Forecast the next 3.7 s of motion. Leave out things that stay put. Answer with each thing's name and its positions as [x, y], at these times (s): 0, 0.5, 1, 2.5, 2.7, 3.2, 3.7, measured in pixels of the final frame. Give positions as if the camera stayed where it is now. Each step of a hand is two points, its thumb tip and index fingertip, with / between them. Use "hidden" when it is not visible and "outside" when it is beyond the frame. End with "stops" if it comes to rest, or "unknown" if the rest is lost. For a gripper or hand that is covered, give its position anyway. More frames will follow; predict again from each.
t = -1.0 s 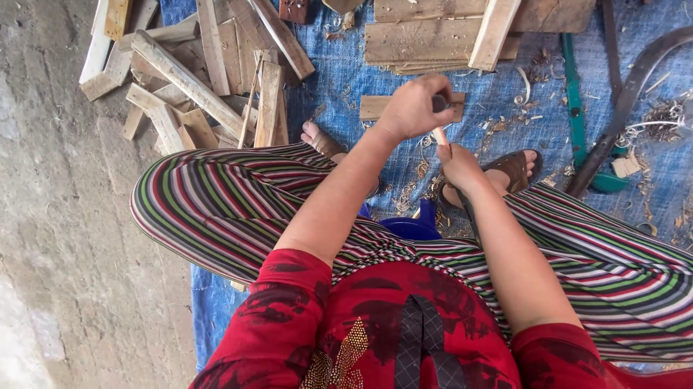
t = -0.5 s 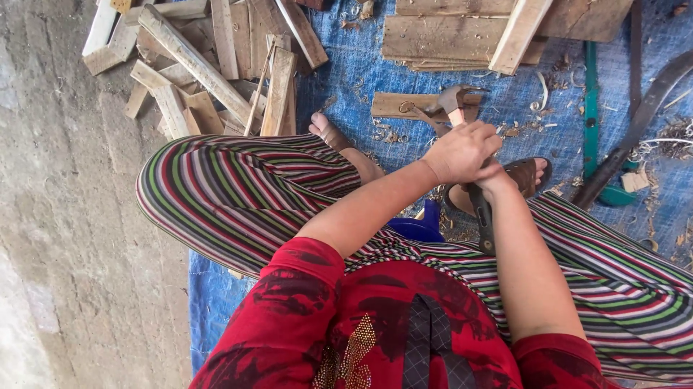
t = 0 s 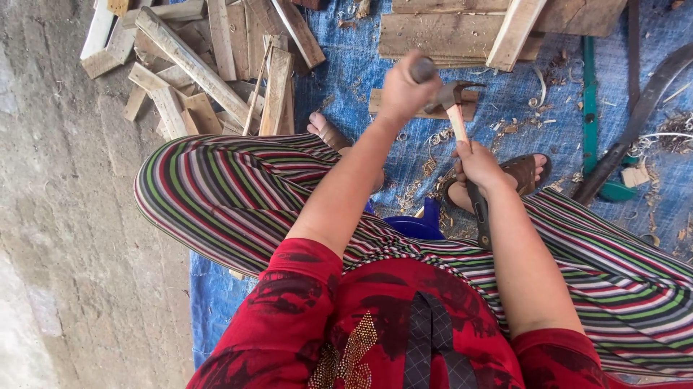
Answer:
claw hammer with wooden handle: [463, 146] [461, 147] [461, 145] [482, 126] [515, 123] [487, 142] [547, 135]
dark-handled chisel: [418, 76] [368, 76] [420, 68] [408, 78] [421, 84] [425, 84] [418, 79]
left hand: [436, 81]/[433, 68] [368, 66]/[357, 62] [430, 79]/[419, 54] [418, 95]/[418, 76] [426, 98]/[427, 72] [428, 100]/[429, 76] [430, 99]/[416, 86]
right hand: [461, 143]/[455, 155] [459, 145]/[455, 153] [460, 145]/[456, 152] [478, 135]/[474, 144] [502, 148]/[495, 134] [477, 159]/[483, 147] [532, 162]/[510, 156]

